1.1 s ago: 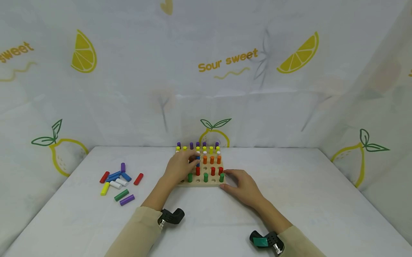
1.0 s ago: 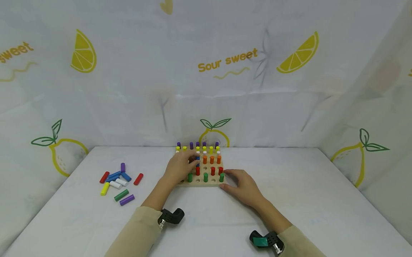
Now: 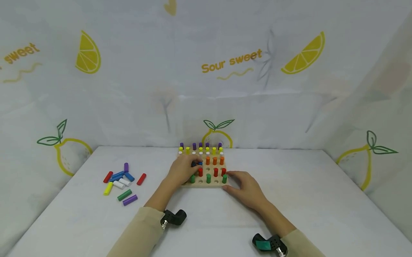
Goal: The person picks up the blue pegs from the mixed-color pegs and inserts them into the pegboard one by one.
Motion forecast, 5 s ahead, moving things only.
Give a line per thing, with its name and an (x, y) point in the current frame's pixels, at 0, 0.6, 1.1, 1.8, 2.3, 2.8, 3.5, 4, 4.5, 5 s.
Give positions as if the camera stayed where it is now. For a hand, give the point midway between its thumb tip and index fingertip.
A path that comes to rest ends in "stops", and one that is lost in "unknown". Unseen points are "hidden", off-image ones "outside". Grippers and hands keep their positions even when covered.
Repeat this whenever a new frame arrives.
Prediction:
blue peg: (129, 177) (129, 177) (129, 177) (129, 177) (129, 177) (129, 177) (133, 175) (135, 174) (137, 173) (138, 172)
left hand: (207, 165) (205, 165) (195, 158) (163, 163) (139, 168) (134, 174) (135, 176) (139, 175) (142, 176) (143, 174)

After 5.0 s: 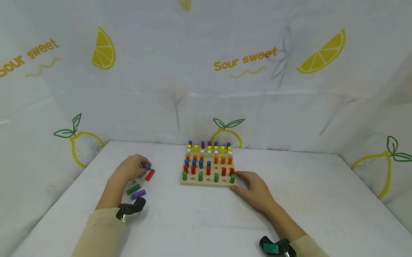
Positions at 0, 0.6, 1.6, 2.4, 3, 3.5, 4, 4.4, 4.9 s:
blue peg: (147, 168) (149, 165) (165, 154) (184, 151) (203, 148) (209, 151) (216, 158) (216, 162) (216, 164)
left hand: (151, 170) (153, 168) (171, 155) (190, 153) (211, 152) (216, 149) (223, 156) (224, 159) (223, 162)

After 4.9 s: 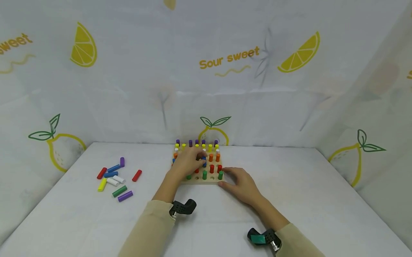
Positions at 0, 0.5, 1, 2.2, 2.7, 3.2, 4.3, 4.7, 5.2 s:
blue peg: (114, 168) (114, 168) (114, 168) (114, 168) (114, 168) (114, 168) (120, 157) (137, 148) (166, 146)
left hand: (212, 160) (210, 160) (211, 162) (164, 159) (132, 163) (121, 166) (128, 160) (143, 150) (172, 147)

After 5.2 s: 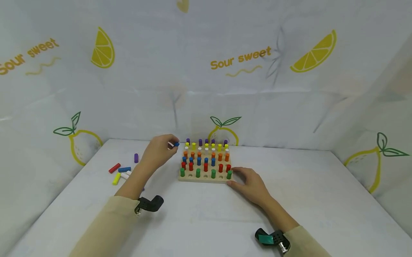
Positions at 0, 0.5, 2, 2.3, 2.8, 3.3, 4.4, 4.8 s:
blue peg: (176, 144) (200, 145) (220, 158) stops
left hand: (182, 146) (206, 148) (228, 157) (228, 158) (227, 158) (227, 160) (210, 156) (183, 155)

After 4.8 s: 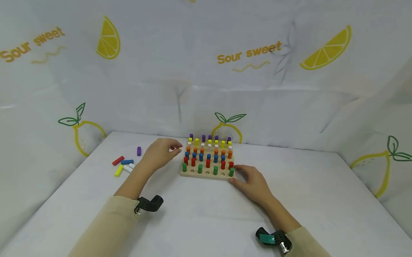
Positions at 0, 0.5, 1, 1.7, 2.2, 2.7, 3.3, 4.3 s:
blue peg: (127, 162) (127, 162) (127, 162) (130, 160) (130, 158) (138, 148) (161, 144) (195, 145)
left hand: (185, 150) (154, 150) (136, 156) (134, 161) (134, 161) (142, 151) (165, 145) (202, 147)

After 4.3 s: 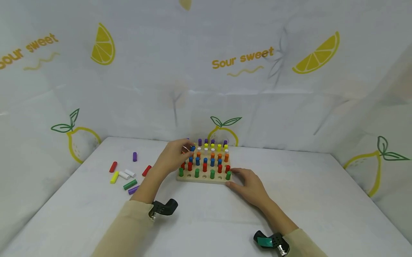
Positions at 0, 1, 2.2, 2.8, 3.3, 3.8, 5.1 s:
blue peg: (192, 148) (223, 151) (227, 159) (227, 160) (227, 160) (227, 161) hidden
left hand: (199, 151) (229, 150) (234, 159) stops

